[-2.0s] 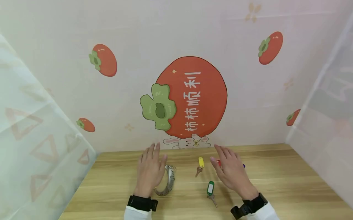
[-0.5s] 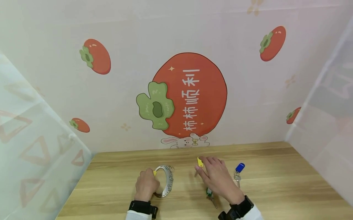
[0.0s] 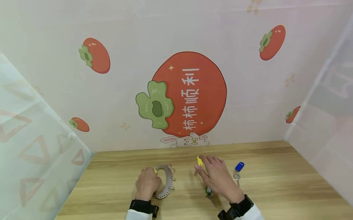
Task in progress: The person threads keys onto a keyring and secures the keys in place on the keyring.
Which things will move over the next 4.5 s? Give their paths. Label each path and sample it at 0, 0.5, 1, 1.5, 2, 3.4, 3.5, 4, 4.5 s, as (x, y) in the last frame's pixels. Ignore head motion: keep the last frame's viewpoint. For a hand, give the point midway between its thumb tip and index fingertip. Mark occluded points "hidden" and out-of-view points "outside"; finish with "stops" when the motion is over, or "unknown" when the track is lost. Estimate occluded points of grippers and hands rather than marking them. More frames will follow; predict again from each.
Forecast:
large metal keyring with yellow grip: (163, 182) (167, 180) (171, 168) (176, 160) (179, 159) (183, 163) (183, 163) (184, 163) (184, 170)
left hand: (152, 180) (157, 173) (160, 163) (163, 157) (167, 157) (171, 166) (171, 167) (173, 170) (172, 161)
right hand: (195, 163) (195, 163) (194, 166) (188, 167) (184, 169) (190, 165) (190, 165) (191, 164) (190, 167)

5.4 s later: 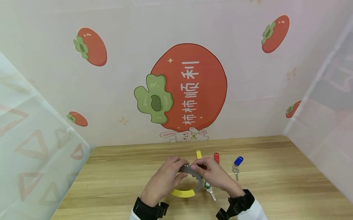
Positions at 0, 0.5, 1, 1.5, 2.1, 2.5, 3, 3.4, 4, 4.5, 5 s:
large metal keyring with yellow grip: (186, 180) (187, 180) (188, 179) (189, 179) (192, 180) (191, 181) (191, 182) (192, 181) (195, 179) (198, 176) (193, 177)
left hand: (186, 172) (187, 171) (187, 170) (190, 172) (192, 171) (192, 173) (192, 175) (194, 174) (193, 171) (191, 167) (191, 168)
right hand: (187, 170) (189, 167) (192, 163) (193, 161) (193, 160) (193, 162) stops

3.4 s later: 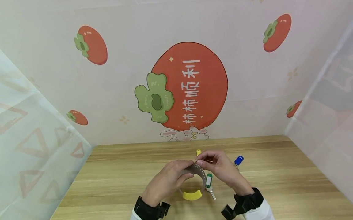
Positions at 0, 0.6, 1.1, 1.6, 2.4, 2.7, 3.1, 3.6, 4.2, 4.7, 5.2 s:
large metal keyring with yellow grip: (192, 180) (195, 178) (198, 175) (193, 176) (200, 176) (198, 176) (197, 177) (199, 176) (197, 175) (194, 170) (194, 168)
left hand: (194, 173) (194, 170) (192, 166) (192, 167) (192, 168) (190, 165) (190, 164) (193, 166) (190, 163) (188, 160) (186, 161)

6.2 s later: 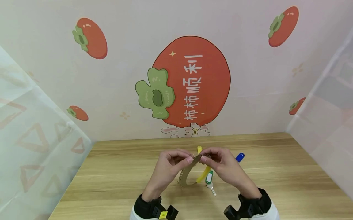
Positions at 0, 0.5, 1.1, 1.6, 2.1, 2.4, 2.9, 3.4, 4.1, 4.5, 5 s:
large metal keyring with yellow grip: (194, 170) (195, 172) (194, 174) (194, 175) (195, 176) (196, 179) (198, 184) (199, 184) (200, 180) (200, 180) (197, 176)
left hand: (190, 161) (189, 159) (190, 161) (189, 161) (188, 162) (188, 166) (190, 170) (189, 172) stops

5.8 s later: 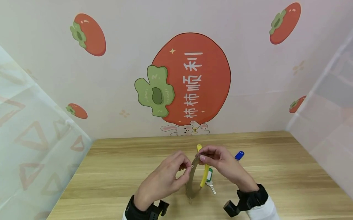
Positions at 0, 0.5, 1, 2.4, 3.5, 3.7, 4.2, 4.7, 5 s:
large metal keyring with yellow grip: (196, 175) (195, 171) (188, 180) stops
key with yellow tag: (200, 148) (200, 148) (200, 148) (200, 148) (194, 154) (194, 154) (195, 154) (198, 154) (199, 151)
right hand: (196, 158) (195, 153) (202, 151) (198, 154) (198, 155) (199, 155) (200, 155) (201, 152) (203, 149)

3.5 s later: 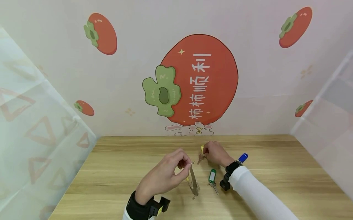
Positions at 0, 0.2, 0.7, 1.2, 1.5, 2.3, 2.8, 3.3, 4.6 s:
key with yellow tag: (202, 155) (202, 154) (203, 154) (207, 155) (208, 152) (206, 147) (206, 148) (209, 156) (210, 159)
right hand: (202, 155) (202, 156) (204, 155) (205, 152) (207, 150) (204, 146) (202, 146) (201, 152) (202, 154)

